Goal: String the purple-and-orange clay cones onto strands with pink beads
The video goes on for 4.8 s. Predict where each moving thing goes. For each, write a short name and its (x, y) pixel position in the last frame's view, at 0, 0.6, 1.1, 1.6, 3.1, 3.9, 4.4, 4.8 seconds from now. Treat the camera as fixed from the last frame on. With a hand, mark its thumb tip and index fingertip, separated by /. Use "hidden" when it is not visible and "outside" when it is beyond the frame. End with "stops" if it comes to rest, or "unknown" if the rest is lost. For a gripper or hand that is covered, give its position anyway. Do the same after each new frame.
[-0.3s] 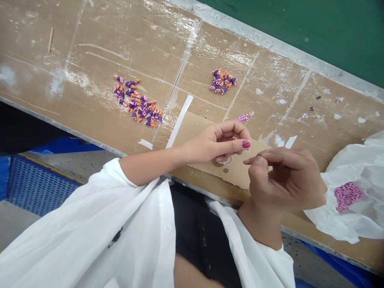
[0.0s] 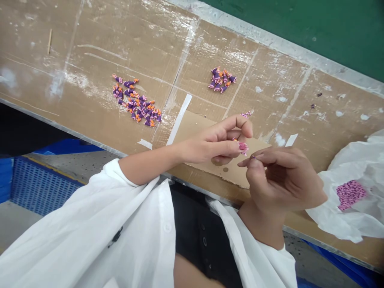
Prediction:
purple-and-orange clay cone: hidden hidden hidden hidden hidden hidden (254, 138) (248, 144)
left hand: (260, 152)/(243, 139) (259, 160)/(246, 143) (258, 162)/(242, 149) (257, 166)/(249, 151) (132, 81)/(130, 83) (242, 89)/(211, 102) (249, 153)/(248, 150) (254, 156)/(246, 157)
right hand: (247, 158)/(253, 166) (243, 161)/(246, 168) (242, 163)/(246, 171) (242, 163)/(247, 168) (252, 130)/(249, 134) (244, 126)/(247, 130) (261, 152)/(250, 155) (253, 150)/(246, 156)

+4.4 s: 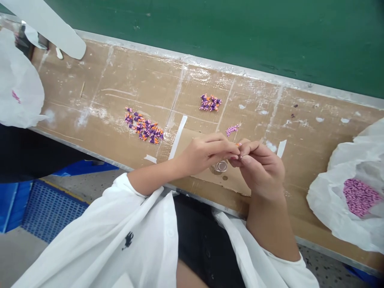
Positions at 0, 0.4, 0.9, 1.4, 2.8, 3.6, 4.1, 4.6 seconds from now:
purple-and-orange clay cone: (238, 146) (234, 151) (228, 144) (223, 138) (226, 150) (225, 150) stops
small pink bead piece: hidden hidden (234, 158) (247, 161) (234, 156) hidden hidden hidden
left hand: (236, 159)/(236, 157) (238, 161)/(236, 163) (241, 162)/(227, 159) (234, 143)/(225, 137) (237, 156)/(226, 151) (237, 158)/(222, 151) (237, 153)/(222, 149) (236, 154)/(219, 149)
right hand: (242, 156)/(239, 161) (237, 155)/(235, 162) (231, 159)/(231, 162) (244, 159)/(248, 164) (234, 160)/(231, 159) (232, 156)/(225, 160) (232, 155)/(226, 155) (231, 156)/(226, 155)

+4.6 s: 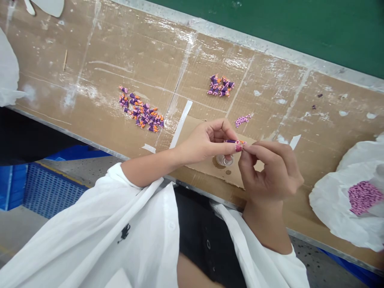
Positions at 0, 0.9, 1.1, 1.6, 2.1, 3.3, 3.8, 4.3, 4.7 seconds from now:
purple-and-orange clay cone: (235, 142) (237, 147) (239, 140) (230, 125) (225, 121) (237, 147) (235, 146) (237, 142) (222, 86)
small pink bead piece: hidden (245, 153) (254, 156) hidden hidden (242, 157) (241, 157) (242, 156) hidden
left hand: (253, 151)/(229, 143) (259, 156)/(232, 149) (255, 149)/(229, 142) (246, 131)/(225, 132) (244, 125)/(222, 128) (266, 150)/(236, 156) (259, 157)/(230, 154) (253, 155)/(234, 148) (224, 93)/(221, 87)
right hand: (241, 151)/(237, 150) (242, 152)/(244, 161) (254, 155)/(258, 167) (235, 162)/(240, 172) (238, 162)/(242, 172) (243, 157)/(241, 160) (242, 157)/(235, 163) (244, 158)/(250, 155) (256, 159)/(258, 161)

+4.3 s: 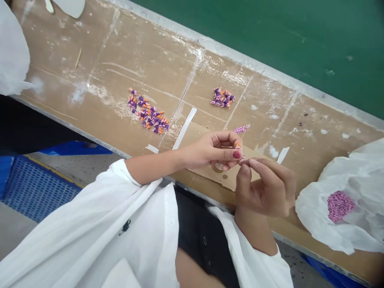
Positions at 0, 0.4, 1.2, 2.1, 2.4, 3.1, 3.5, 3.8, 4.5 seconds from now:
purple-and-orange clay cone: (238, 149) (225, 98) hidden hidden hidden hidden hidden hidden hidden
purple-and-orange clay cone: hidden hidden hidden (156, 74) (237, 109) (242, 144) (244, 144) (246, 143) (247, 150)
small pink bead piece: hidden hidden hidden hidden hidden (247, 144) (246, 146) (246, 147) (249, 153)
left hand: (252, 160)/(234, 154) (226, 104)/(224, 99) (134, 100)/(140, 102) (153, 80)/(155, 81) (238, 109)/(239, 94) (245, 146)/(240, 147) (243, 148)/(239, 152) (259, 151)/(239, 148) (266, 153)/(240, 156)
right hand: (242, 164)/(248, 161) (252, 165)/(254, 166) (250, 174)/(254, 178) (237, 137)/(232, 138) (236, 136)/(230, 139) (250, 145)/(247, 150) (247, 148)/(240, 153) (245, 149)/(243, 151) (245, 153)/(245, 152)

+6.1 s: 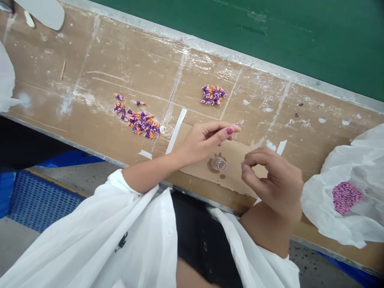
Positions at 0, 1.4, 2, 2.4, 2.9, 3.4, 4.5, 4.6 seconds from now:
purple-and-orange clay cone: (232, 128) (237, 144) (236, 147) (237, 145) hidden hidden hidden hidden
purple-and-orange clay cone: hidden hidden hidden hidden hidden hidden (244, 149) (243, 158)
small pink bead piece: (242, 163) (241, 150) (240, 155) (240, 153) hidden hidden hidden hidden
left hand: (240, 129)/(241, 136) (245, 146)/(243, 141) (246, 150)/(243, 146) (247, 150)/(244, 146) (217, 112)/(222, 108) (150, 98)/(154, 94) (260, 152)/(244, 145) (264, 159)/(240, 154)
right hand: (243, 163)/(244, 171) (246, 155)/(246, 160) (240, 155)/(238, 161) (239, 156)/(240, 156) (250, 161)/(253, 165) (249, 162)/(248, 171) (247, 152)/(241, 136) (246, 150)/(234, 147)

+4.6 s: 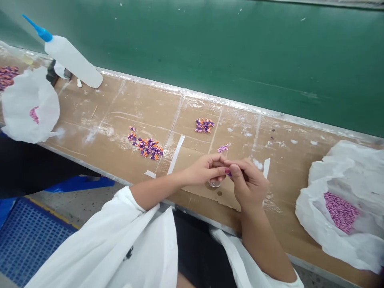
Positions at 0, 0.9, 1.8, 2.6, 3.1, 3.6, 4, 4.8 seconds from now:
purple-and-orange clay cone: (229, 172) (219, 162) (219, 164) (222, 167) (221, 166) (222, 169) (220, 162) (215, 151)
left hand: (240, 170)/(229, 169) (225, 164)/(224, 167) (228, 168)/(219, 169) (229, 169)/(219, 173) (227, 167)/(221, 171) (225, 168)/(219, 173) (225, 171)/(221, 177) (219, 155)/(219, 147)
right hand: (230, 165)/(223, 164) (231, 147)/(227, 149) (223, 165)/(220, 166) (225, 169)/(222, 169) (223, 169)/(220, 168) (222, 169)/(224, 171) (225, 172)/(224, 176) (219, 183)/(223, 190)

